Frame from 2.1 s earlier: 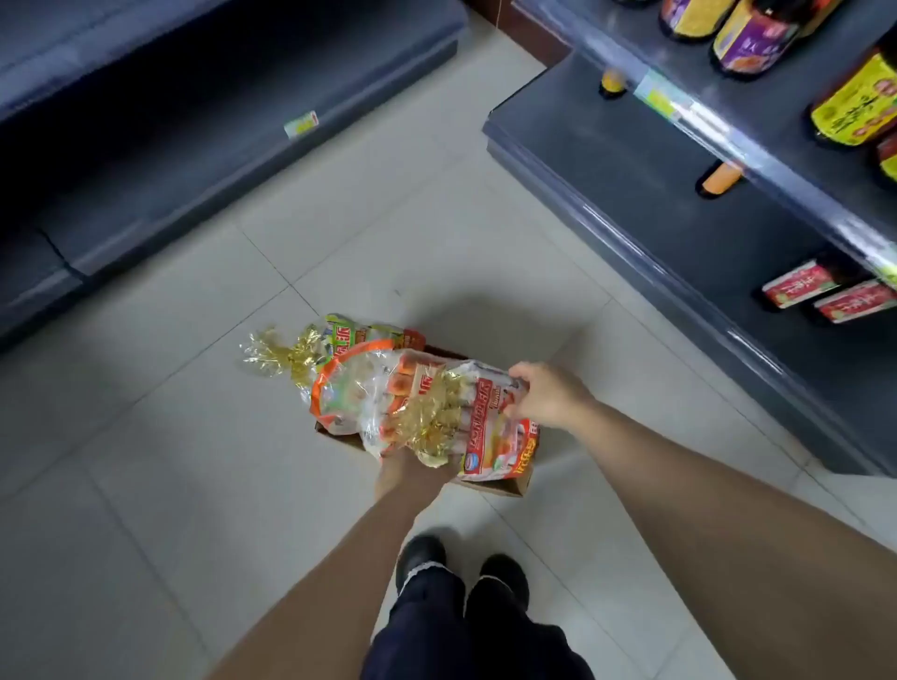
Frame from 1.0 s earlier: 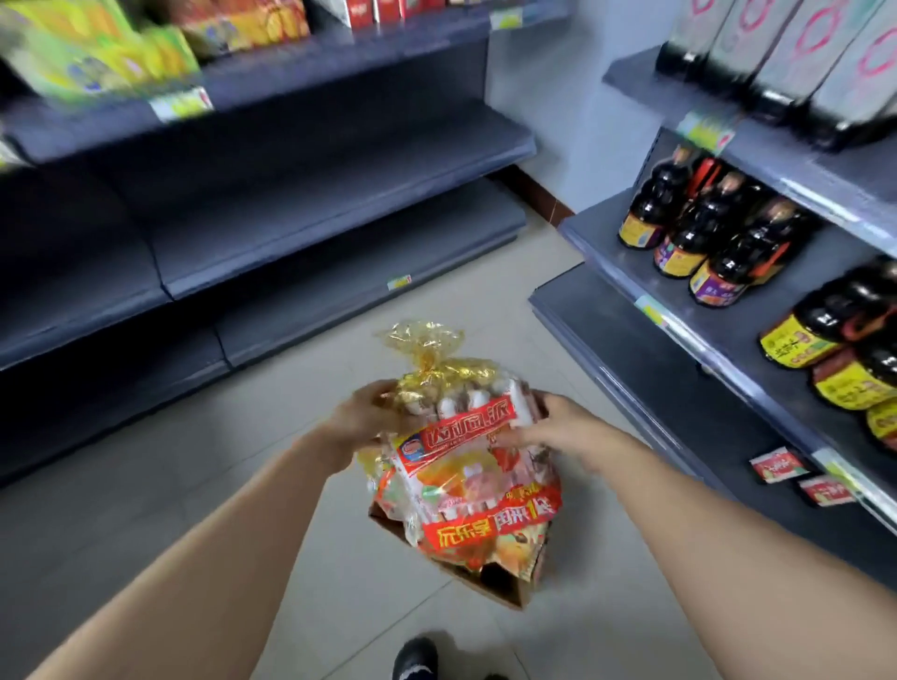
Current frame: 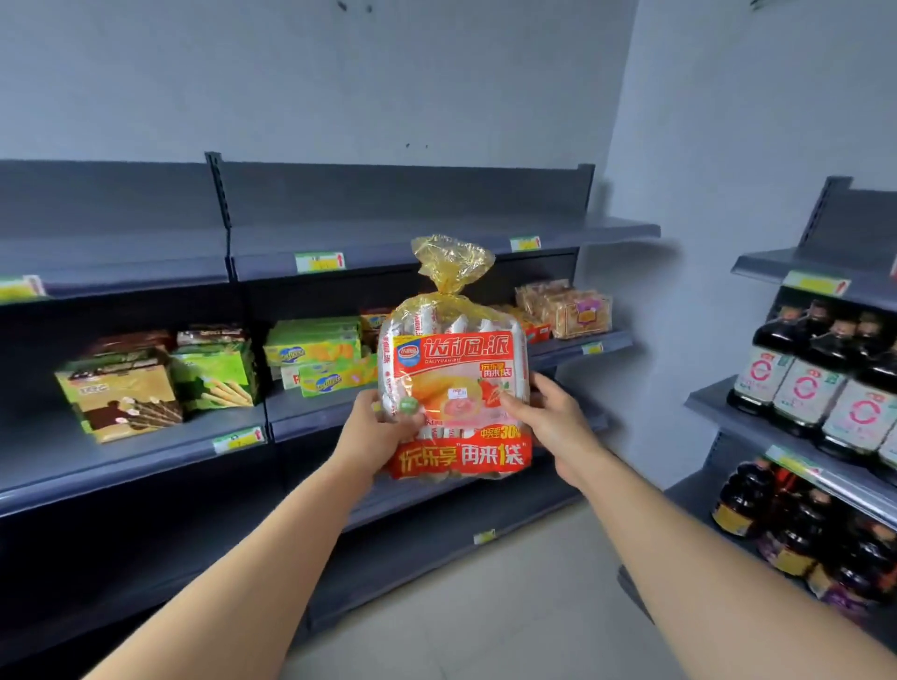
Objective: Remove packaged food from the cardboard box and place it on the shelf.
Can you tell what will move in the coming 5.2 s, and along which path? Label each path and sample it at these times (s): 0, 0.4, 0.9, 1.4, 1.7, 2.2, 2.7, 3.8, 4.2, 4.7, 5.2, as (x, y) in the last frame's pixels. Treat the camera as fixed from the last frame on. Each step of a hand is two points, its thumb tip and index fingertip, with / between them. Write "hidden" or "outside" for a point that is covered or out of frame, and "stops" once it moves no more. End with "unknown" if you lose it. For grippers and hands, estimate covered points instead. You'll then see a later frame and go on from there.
red and pink snack pie bag with gold tie: (454, 388) (435, 264) (438, 192) (478, 173) (497, 174) (495, 186) stops
left hand: (428, 411)/(399, 396) (390, 267)/(398, 267) (399, 182)/(401, 186) (451, 171)/(450, 171) (475, 174)/(474, 175) (480, 186)/(479, 185) (489, 186)/(483, 181) (471, 208)/(467, 213) (487, 212)/(485, 218) (489, 281)/(496, 280) (469, 378)/(464, 381)
right hand: (497, 392)/(504, 374) (470, 261)/(482, 261) (464, 188)/(467, 191) (503, 174)/(504, 164) (516, 174)/(522, 168) (516, 184)/(520, 183) (512, 190)/(515, 184) (509, 207)/(511, 205) (532, 223)/(532, 221) (543, 290)/(543, 286) (534, 401)/(536, 397)

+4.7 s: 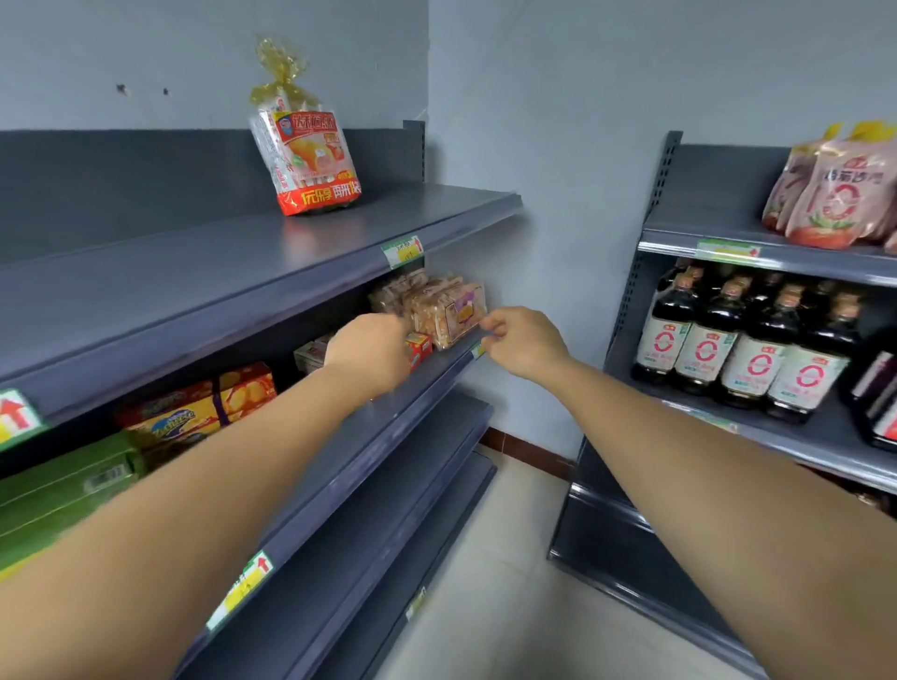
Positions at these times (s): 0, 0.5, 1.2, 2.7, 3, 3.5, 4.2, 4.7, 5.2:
left hand: (399, 345)/(402, 337) (445, 564)/(430, 564) outside outside outside outside outside unknown
right hand: (489, 341)/(481, 330) (572, 562)/(559, 540) outside outside outside outside outside outside outside

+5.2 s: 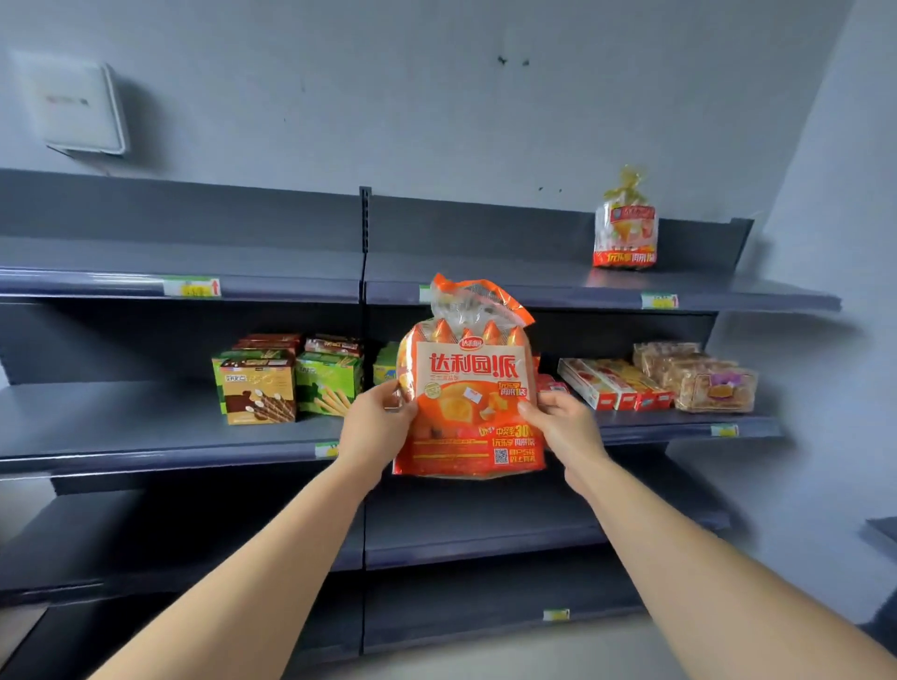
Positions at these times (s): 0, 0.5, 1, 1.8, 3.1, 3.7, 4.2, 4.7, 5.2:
orange snack pie bag: (469, 394) (485, 266) (523, 229) (609, 224) (632, 243) (637, 240) stops
left hand: (413, 395)/(404, 377) (436, 258)/(440, 249) (484, 217)/(481, 211) (577, 207)/(574, 212) (622, 232)/(607, 233) (622, 252)/(618, 255) (618, 257)/(615, 259) (613, 291)/(616, 291) (563, 381)/(562, 383)
right hand: (519, 402)/(525, 399) (530, 276)/(535, 278) (561, 237)/(569, 230) (636, 231)/(641, 226) (667, 248)/(672, 243) (669, 258)/(678, 253) (669, 272)/(673, 270) (668, 321)/(673, 316) (642, 421)/(647, 415)

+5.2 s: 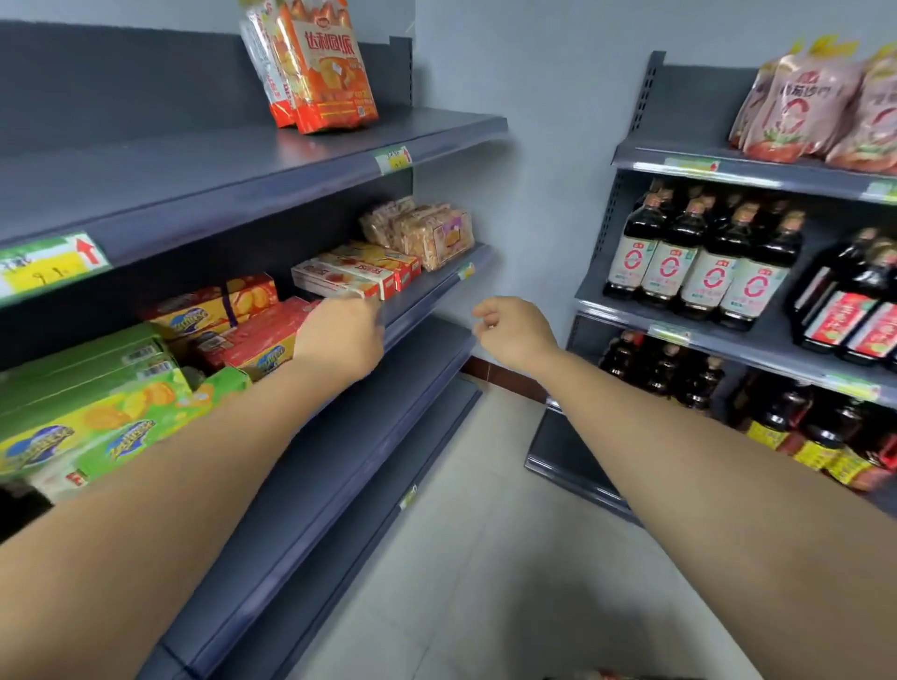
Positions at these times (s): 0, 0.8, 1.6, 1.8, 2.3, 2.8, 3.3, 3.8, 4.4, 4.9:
green snack pie bag with gold tie: hidden outside outside outside outside outside (595, 660) (489, 556) (393, 341) (392, 131)
left hand: (371, 323)/(367, 324) (528, 663)/(517, 661) outside outside outside outside (566, 653)/outside (474, 616)/(449, 600) (350, 368)/(306, 345) (357, 138)/(322, 132)
right hand: (480, 325)/(475, 312) (658, 644)/(639, 616) outside outside outside/(596, 663) outside/(604, 672) (627, 648)/(606, 618) (534, 550)/(524, 526) (447, 349)/(452, 336) (442, 158)/(442, 147)

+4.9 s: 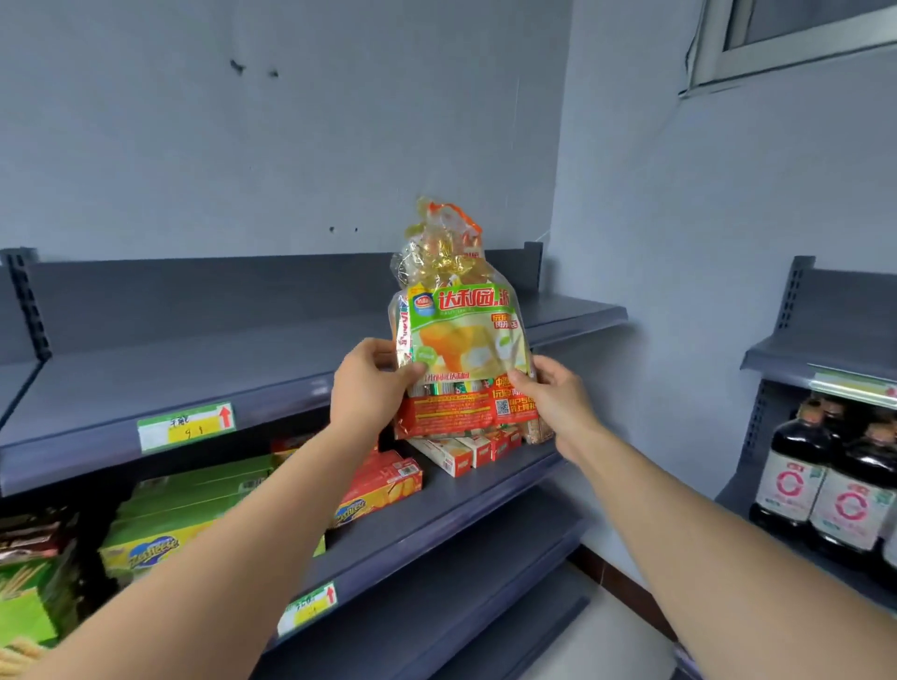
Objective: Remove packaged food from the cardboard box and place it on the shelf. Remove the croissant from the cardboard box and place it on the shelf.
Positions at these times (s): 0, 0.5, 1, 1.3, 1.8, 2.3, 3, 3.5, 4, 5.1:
green snack pie bag with gold tie: (461, 348) (469, 277) (482, 278) (484, 282) stops
left hand: (425, 357)/(402, 348) (439, 281)/(426, 274) (455, 283)/(449, 273) (463, 287)/(455, 278) (467, 287)/(455, 281) (470, 299)/(451, 289) (468, 320)/(466, 312) (480, 392)/(482, 385) (485, 535)/(486, 522) outside
right hand: (508, 369)/(512, 358) (508, 293)/(508, 283) (513, 288)/(511, 276) (516, 294)/(511, 281) (511, 294)/(510, 285) (513, 301)/(519, 286) (521, 324)/(521, 317) (537, 403)/(538, 392) (572, 558)/(571, 535) outside

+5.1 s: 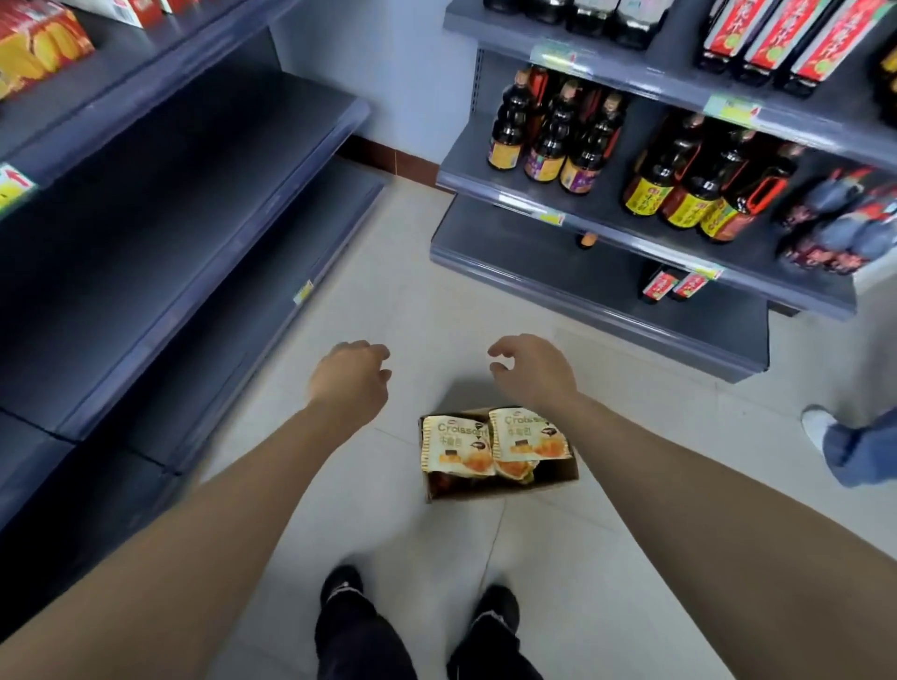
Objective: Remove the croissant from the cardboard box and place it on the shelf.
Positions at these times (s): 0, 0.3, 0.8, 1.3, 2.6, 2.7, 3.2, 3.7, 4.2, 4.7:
cream croissant packet: (528, 435) (528, 435) (528, 435) (532, 431) (504, 329) (489, 315) (270, 203) outside hidden hidden
left hand: (381, 364)/(381, 351) (469, 396)/(468, 387) (523, 423)/(518, 419) (521, 442)/(500, 425) (465, 350)/(459, 332) (447, 336)/(441, 317) (177, 247)/(188, 203) outside unknown
right hand: (494, 360)/(488, 349) (571, 402)/(560, 399) (581, 429)/(578, 426) (555, 444)/(565, 437) (550, 328)/(551, 311) (538, 310)/(535, 280) (356, 176)/(336, 146) outside unknown

